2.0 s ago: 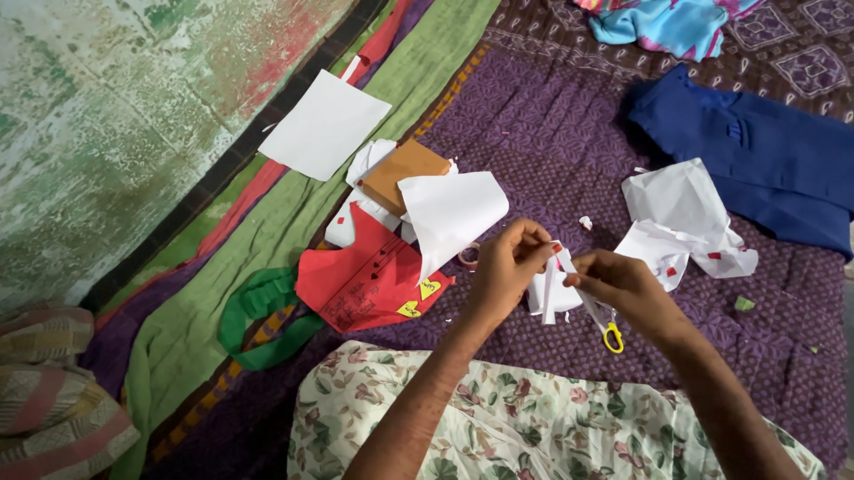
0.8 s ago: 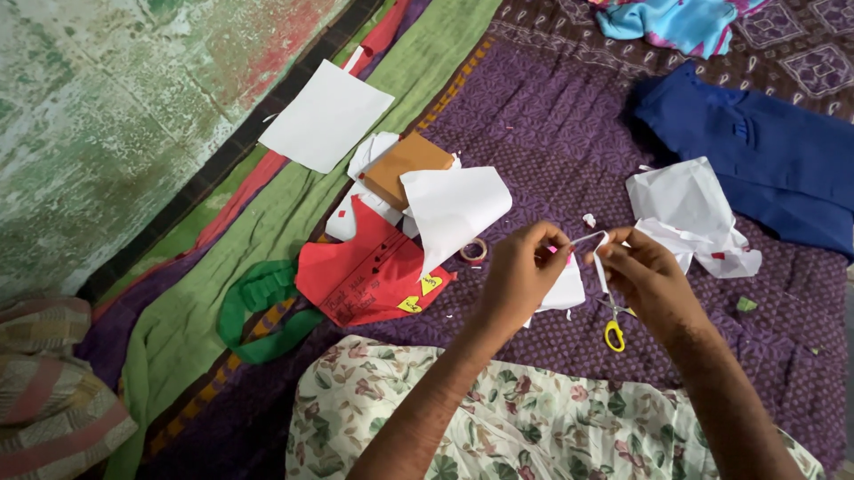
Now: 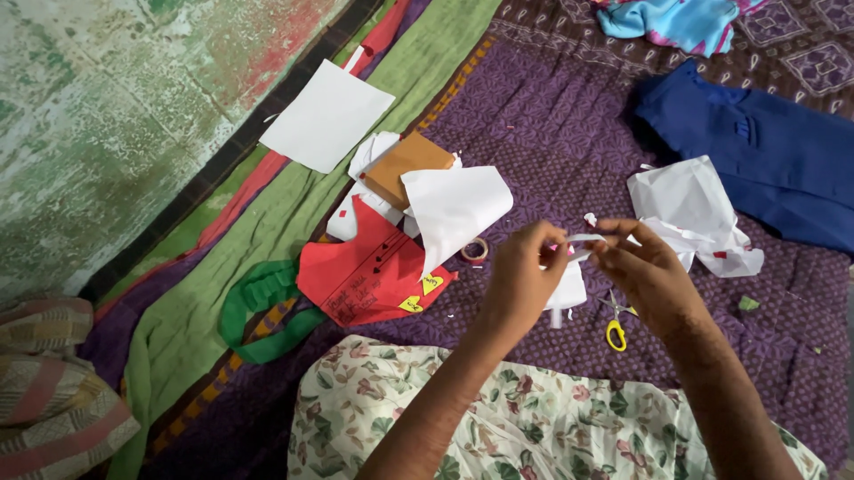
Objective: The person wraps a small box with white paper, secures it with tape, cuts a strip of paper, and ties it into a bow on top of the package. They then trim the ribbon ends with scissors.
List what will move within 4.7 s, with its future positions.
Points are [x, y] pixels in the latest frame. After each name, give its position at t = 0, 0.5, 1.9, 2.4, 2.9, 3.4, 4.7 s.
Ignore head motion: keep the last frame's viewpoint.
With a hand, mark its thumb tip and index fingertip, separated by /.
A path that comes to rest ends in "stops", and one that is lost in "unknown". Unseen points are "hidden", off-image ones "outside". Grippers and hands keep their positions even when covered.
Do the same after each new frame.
white paper ribbon strip: [580, 244] [585, 259] [552, 259] [554, 252] [559, 233] [565, 231] [564, 237]
left hand: [568, 248]/[558, 245] [555, 236]/[566, 230] [555, 238]/[568, 236] [554, 241]/[572, 237] [535, 251]/[549, 230] [548, 241]/[543, 221] [563, 246]/[563, 241]
right hand: [608, 250]/[602, 230] [601, 251]/[604, 240] [581, 256]/[589, 245] [585, 248]/[594, 237] [591, 247]/[596, 237] [590, 249]/[594, 242] [580, 254]/[598, 235]

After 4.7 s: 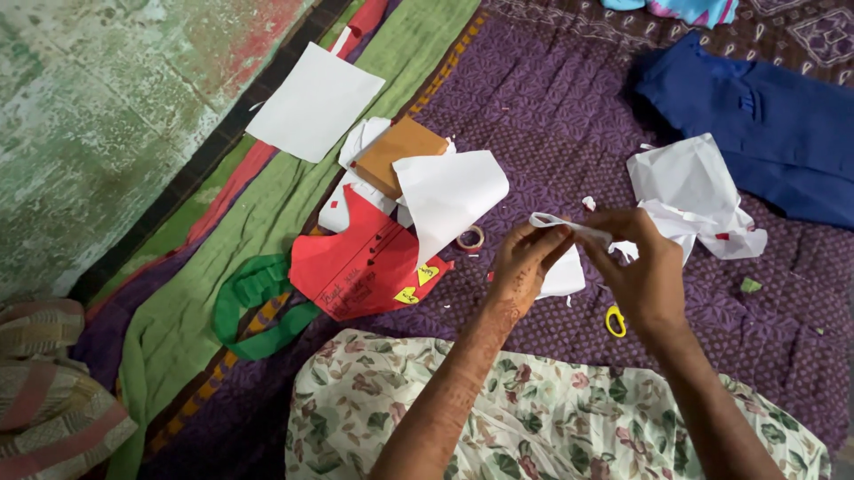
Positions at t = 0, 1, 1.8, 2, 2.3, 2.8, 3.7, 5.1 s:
white paper ribbon strip: [563, 224] [564, 242] [563, 245] [559, 254] [558, 257] [562, 259] [570, 271] [564, 227]
left hand: [561, 233]/[562, 228] [567, 250]/[570, 238] [562, 257]/[566, 246] [561, 257]/[562, 245] [564, 263]/[558, 257] [571, 262]/[564, 256] [569, 273]/[564, 265] [559, 247]/[565, 240]
right hand: [579, 242]/[599, 222] [593, 248]/[598, 232] [586, 261]/[583, 244] [584, 268]/[583, 248] [585, 267]/[582, 248] [585, 272]/[581, 257] [593, 280]/[587, 264] [581, 253]/[605, 242]

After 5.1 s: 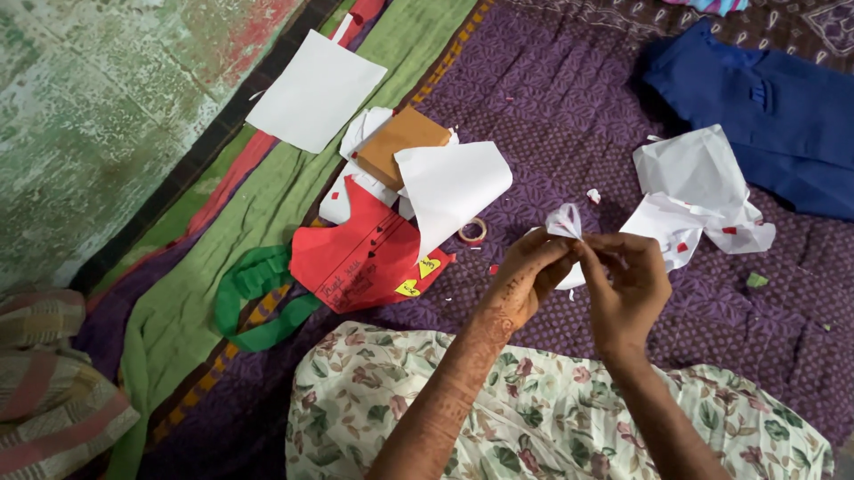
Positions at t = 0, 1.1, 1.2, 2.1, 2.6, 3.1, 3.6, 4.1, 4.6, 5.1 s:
white paper ribbon strip: [566, 223] [590, 235] [591, 232] [558, 237] [575, 237] [578, 251] [581, 210] [461, 213] [492, 260] [580, 273]
yellow-handled scissors: [618, 309] [618, 309] [618, 309] [618, 309] [618, 309] [618, 309] [618, 309] [618, 309] [620, 294] [631, 297]
red tape roll: [472, 229] [472, 229] [472, 229] [472, 229] [472, 229] [472, 229] [472, 229] [472, 229] [470, 229] [569, 228]
left hand: [561, 243]/[566, 236] [576, 266]/[580, 250] [579, 265]/[581, 253] [542, 243]/[538, 234] [563, 246]/[563, 238] [572, 252]/[569, 245] [559, 221]/[559, 210] [451, 215]/[453, 204] [485, 255]/[483, 252] [560, 274]/[565, 264]
right hand: [583, 249]/[607, 239] [598, 260]/[600, 242] [598, 258]/[600, 243] [584, 246]/[582, 233] [583, 256]/[583, 231] [587, 256]/[590, 244] [646, 242]/[646, 232] [630, 304]/[644, 282] [618, 308]/[632, 285] [631, 310]/[635, 295]

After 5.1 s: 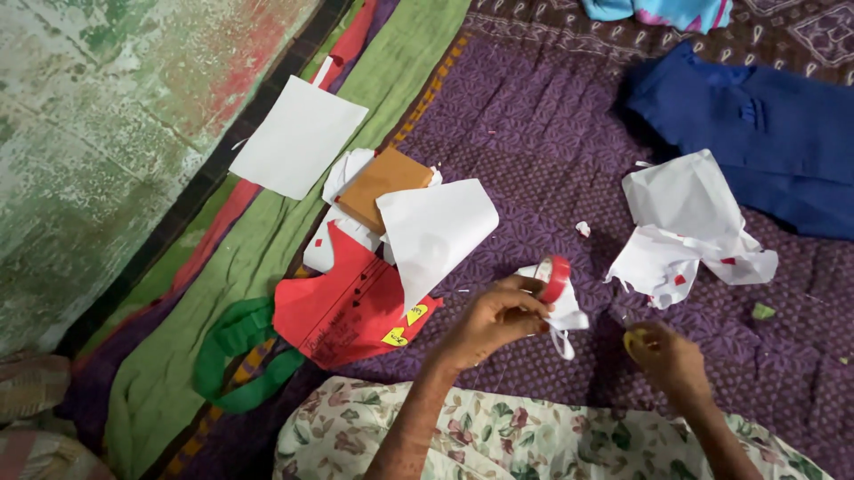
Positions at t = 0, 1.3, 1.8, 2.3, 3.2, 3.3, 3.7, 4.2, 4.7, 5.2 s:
white paper ribbon strip: [567, 329] [633, 390] [651, 390] [625, 376] [622, 353] [605, 338] [587, 305] [592, 324] [556, 339] [551, 341]
yellow-handled scissors: [632, 336] [660, 302] [692, 335] [828, 345] [651, 304] [631, 276] [618, 254] [656, 254] [589, 323] [583, 322]
red tape roll: [552, 279] [603, 318] [605, 323] [585, 304] [599, 287] [581, 278] [567, 265] [583, 282] [551, 292] [548, 296]
left hand: [545, 331]/[550, 318] [601, 381]/[615, 371] [617, 390]/[635, 364] [586, 383]/[592, 366] [607, 340]/[608, 329] [589, 327]/[589, 315] [579, 298]/[579, 290] [586, 313]/[584, 312] [547, 329]/[547, 325] [541, 332]/[540, 329]
right hand: [635, 347]/[638, 330] [628, 309]/[645, 269] [654, 330]/[680, 287] [741, 336]/[793, 275] [627, 285]/[657, 249] [611, 278]/[626, 235] [618, 243]/[618, 242] [660, 239]/[655, 246] [586, 341]/[578, 324] [577, 342]/[576, 321]

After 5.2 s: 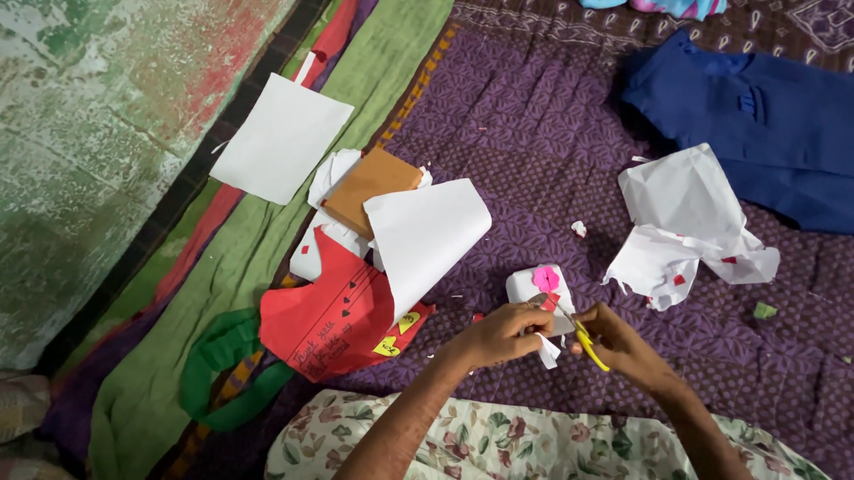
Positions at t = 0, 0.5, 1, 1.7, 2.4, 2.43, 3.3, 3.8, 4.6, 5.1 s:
white paper ribbon strip: [548, 352] [542, 362] [541, 358] [541, 336] [532, 332] [532, 334] [536, 336] [532, 332] [539, 337] [534, 333]
yellow-handled scissors: [582, 335] [586, 340] [581, 338] [577, 318] [567, 322] [573, 317] [571, 282] [574, 273] [628, 266] [583, 320]
red tape roll: [544, 304] [543, 314] [541, 310] [539, 290] [532, 288] [534, 289] [537, 290] [537, 289] [543, 291] [537, 286]
left hand: [538, 343]/[537, 339] [535, 357]/[532, 349] [536, 349]/[532, 344] [541, 319]/[538, 321] [537, 315]/[532, 319] [537, 316]/[532, 319] [537, 314]/[539, 315] stops
right hand: [575, 350]/[574, 327] [588, 358]/[579, 331] [582, 349]/[579, 331] [572, 328]/[574, 316] [568, 324]/[573, 306] [575, 317]/[580, 300] [556, 283]/[564, 263] [562, 283]/[570, 267] [623, 261]/[623, 252] [580, 325]/[580, 312]

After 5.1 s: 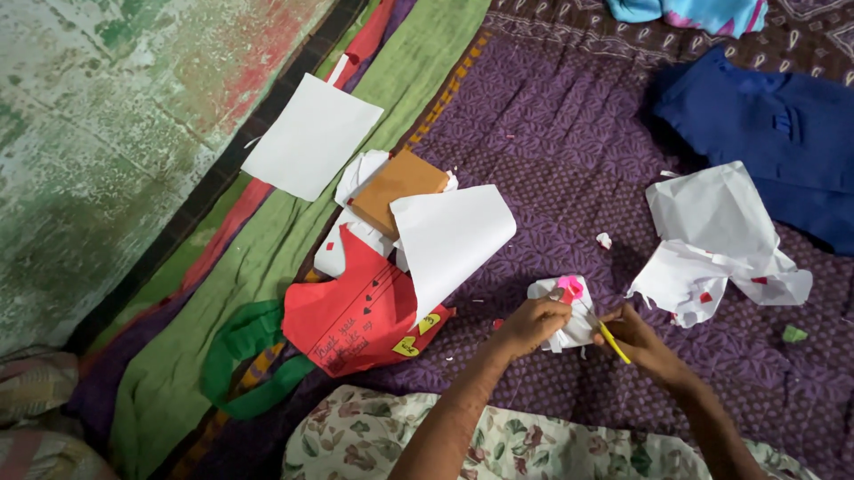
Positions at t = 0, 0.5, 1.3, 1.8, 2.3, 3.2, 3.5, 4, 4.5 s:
yellow-handled scissors: [606, 332] [604, 333] [599, 293] [609, 289] [658, 284] [608, 333] [604, 331] [601, 303] [600, 298]
right hand: [603, 337]/[602, 323] [605, 337]/[602, 323] [583, 299]/[590, 277] [597, 297]/[604, 274] [651, 285]/[666, 260] [604, 341]/[603, 323] [603, 339]/[599, 324] [596, 310]/[598, 283] [586, 301]/[597, 281]

